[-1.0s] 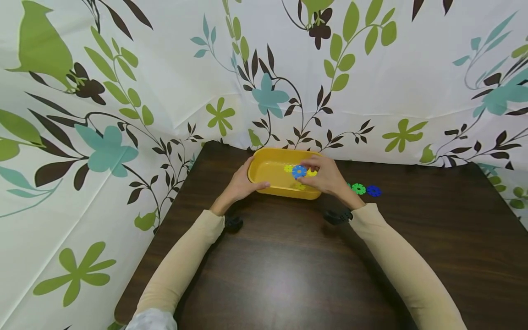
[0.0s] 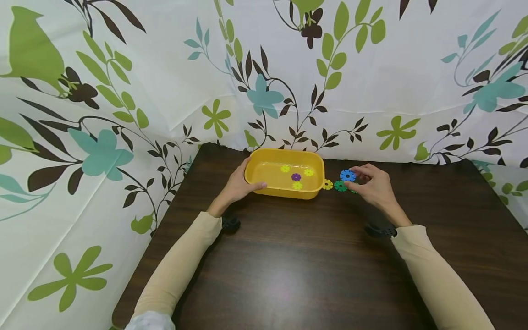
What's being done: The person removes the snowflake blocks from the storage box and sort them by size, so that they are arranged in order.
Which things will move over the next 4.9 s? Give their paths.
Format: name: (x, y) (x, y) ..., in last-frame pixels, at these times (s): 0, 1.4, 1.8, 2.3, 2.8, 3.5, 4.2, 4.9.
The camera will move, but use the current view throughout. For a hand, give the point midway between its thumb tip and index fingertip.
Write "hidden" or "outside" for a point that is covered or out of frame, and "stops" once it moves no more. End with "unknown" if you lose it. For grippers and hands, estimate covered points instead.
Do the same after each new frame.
light blue snowflake block: (348, 176) (386, 190) stops
right hand: (348, 178) (389, 191) (389, 192) (389, 190) (370, 177) (313, 170) (295, 180) (295, 179)

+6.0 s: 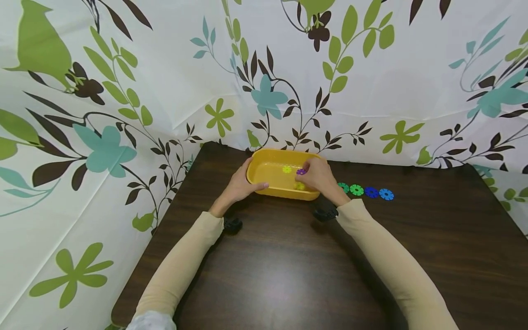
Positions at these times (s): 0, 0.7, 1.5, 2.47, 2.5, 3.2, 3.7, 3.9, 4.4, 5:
purple snowflake block: (301, 171) (325, 176) (377, 185) (402, 194) stops
right hand: (299, 176) (325, 178) (380, 186) (404, 195) (404, 195) (381, 179) (326, 174) (311, 175) (303, 185) (298, 189)

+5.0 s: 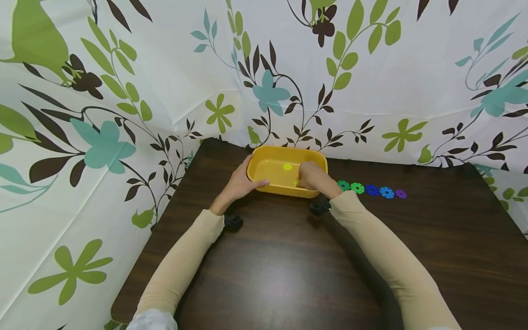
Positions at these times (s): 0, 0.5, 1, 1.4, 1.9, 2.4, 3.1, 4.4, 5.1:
small yellow-green snowflake block: (298, 182) (296, 181) (296, 177) (303, 174) (323, 173) (355, 175) (395, 184) (414, 193) (415, 195)
right hand: (299, 187) (296, 186) (297, 181) (302, 176) (325, 174) (357, 177) (399, 186) (421, 195) (376, 171)

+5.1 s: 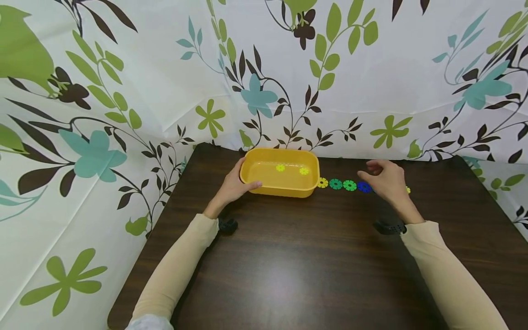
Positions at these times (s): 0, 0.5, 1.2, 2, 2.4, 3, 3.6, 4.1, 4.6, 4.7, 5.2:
small yellow-green snowflake block: (280, 168) (280, 168) (280, 168) (278, 168) (278, 169) (281, 168) (284, 168) (295, 169) (323, 168) (330, 168) (369, 171)
right hand: (365, 168) (315, 168) (283, 169) (277, 172) (278, 173) (280, 175) (281, 170) (293, 169) (322, 169) (329, 169) (370, 171)

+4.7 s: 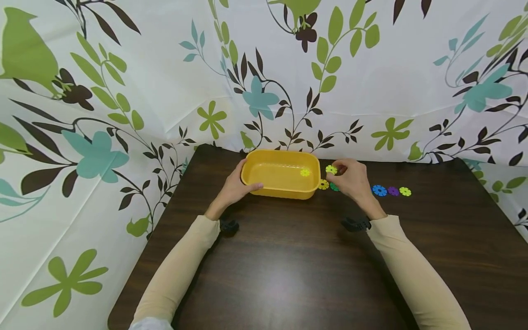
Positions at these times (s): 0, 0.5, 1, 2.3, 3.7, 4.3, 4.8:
small yellow-green snowflake block: (331, 170) (370, 173) (398, 177) (417, 190) stops
right hand: (330, 171) (370, 173) (401, 178) (425, 183) (300, 176) (299, 174) (296, 174)

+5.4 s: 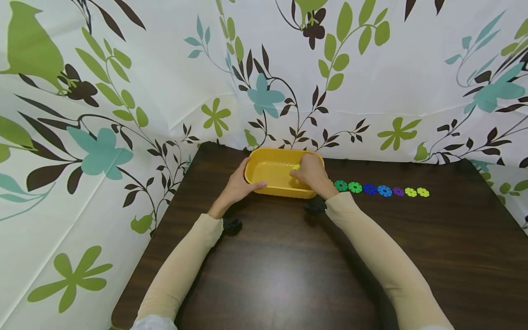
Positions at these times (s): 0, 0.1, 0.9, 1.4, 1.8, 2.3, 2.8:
small yellow-green snowflake block: (295, 168) (298, 168) (339, 173) (373, 177) (404, 181) (432, 186) (437, 190)
right hand: (298, 172) (300, 172) (339, 175) (375, 178) (408, 183) (438, 188) (445, 192)

